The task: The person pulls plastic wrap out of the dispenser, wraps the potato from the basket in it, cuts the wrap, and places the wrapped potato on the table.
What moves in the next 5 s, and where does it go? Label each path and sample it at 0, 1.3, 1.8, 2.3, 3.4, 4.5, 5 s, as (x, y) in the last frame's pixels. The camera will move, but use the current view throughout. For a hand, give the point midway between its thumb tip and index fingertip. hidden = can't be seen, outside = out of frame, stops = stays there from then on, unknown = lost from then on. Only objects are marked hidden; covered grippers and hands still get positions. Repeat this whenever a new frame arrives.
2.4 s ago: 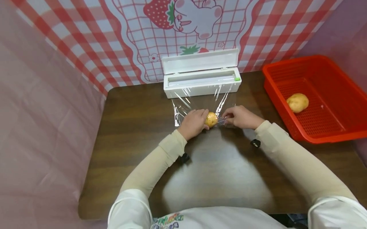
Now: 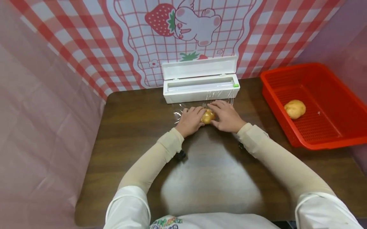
clear plastic wrap sheet: (205, 109) (202, 104) (222, 103) (238, 99) (244, 101) (244, 101) (227, 102)
left hand: (209, 117) (209, 113) (211, 113) (217, 117) (239, 89) (173, 94) (216, 116)
right hand: (212, 113) (211, 110) (232, 89) (235, 88) (237, 88) (236, 90) (235, 90)

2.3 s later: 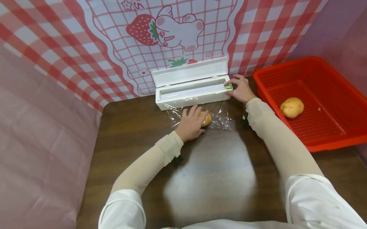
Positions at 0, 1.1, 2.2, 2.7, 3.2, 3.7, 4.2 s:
yellow potato: (204, 118) hidden (199, 120) (203, 119) (203, 122) (202, 130) (202, 134)
clear plastic wrap sheet: (202, 114) (203, 119) (203, 119) (189, 119) (180, 124) (167, 133) (165, 142)
left hand: (210, 120) (232, 90) (165, 101) (208, 120) (209, 123) (207, 128) (205, 134)
right hand: (228, 90) (230, 89) (228, 91) (228, 92) (222, 97) (207, 130) (206, 133)

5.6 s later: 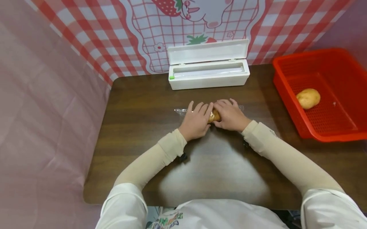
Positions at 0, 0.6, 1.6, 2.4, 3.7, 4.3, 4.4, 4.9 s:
yellow potato: (213, 116) (212, 111) (212, 110) (213, 110) (211, 111) (211, 102) (211, 102) (220, 110)
clear plastic wrap sheet: (211, 114) (211, 110) (212, 110) (213, 110) (211, 111) (210, 105) (210, 105) (220, 111)
left hand: (214, 114) (210, 112) (211, 112) (214, 110) (215, 116) (219, 107) (220, 106) (229, 112)
right hand: (215, 114) (213, 109) (215, 110) (216, 111) (215, 113) (225, 92) (231, 84) (216, 101)

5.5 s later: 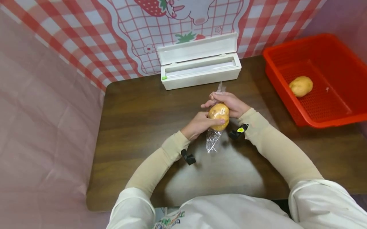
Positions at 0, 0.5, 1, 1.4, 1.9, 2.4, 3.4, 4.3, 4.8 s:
yellow potato: (218, 117) (213, 116) (211, 120) (210, 113) (211, 108) (209, 109) (207, 116) (205, 120) (207, 122)
clear plastic wrap sheet: (217, 120) (212, 127) (211, 133) (213, 126) (213, 118) (214, 120) (209, 127) (207, 123) (208, 123)
left hand: (226, 120) (220, 115) (216, 113) (213, 113) (211, 106) (209, 106) (212, 101) (209, 105) (214, 108)
right hand: (213, 98) (207, 104) (206, 112) (205, 103) (214, 104) (210, 110) (202, 123) (199, 128) (200, 121)

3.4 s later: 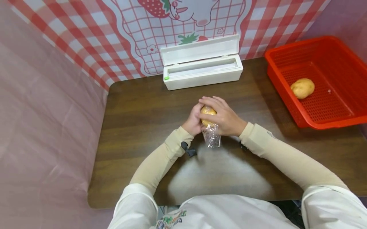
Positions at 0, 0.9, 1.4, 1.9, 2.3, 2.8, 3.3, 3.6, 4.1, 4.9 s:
yellow potato: (209, 116) (206, 119) (208, 122) (210, 125) (210, 126) (212, 130) (211, 131) (212, 130) (213, 124) (191, 111)
clear plastic wrap sheet: (210, 127) (208, 123) (209, 122) (211, 124) (211, 124) (212, 130) (211, 131) (212, 130) (213, 124) (191, 111)
left hand: (213, 102) (211, 105) (215, 108) (217, 109) (217, 111) (217, 116) (217, 116) (216, 112) (208, 103) (194, 108)
right hand: (203, 123) (200, 127) (202, 120) (203, 116) (203, 118) (205, 118) (206, 120) (208, 117) (214, 111) (222, 93)

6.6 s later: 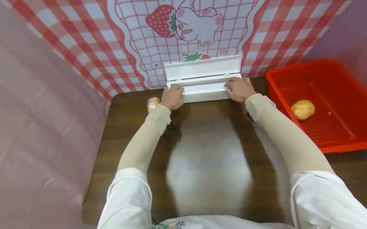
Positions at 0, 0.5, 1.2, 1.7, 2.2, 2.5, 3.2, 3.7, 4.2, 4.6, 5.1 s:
clear plastic wrap sheet: (204, 89) (205, 88) (205, 87) (204, 86) (205, 85) (205, 84) (205, 79) (205, 76) (205, 73) (205, 72) (205, 68)
left hand: (186, 92) (186, 88) (184, 91) (184, 86) (182, 87) (181, 85) (180, 79) (178, 74) (177, 69) (176, 65) (175, 59)
right hand: (229, 87) (229, 82) (231, 82) (233, 79) (235, 76) (235, 75) (236, 70) (237, 66) (238, 61) (240, 57) (241, 51)

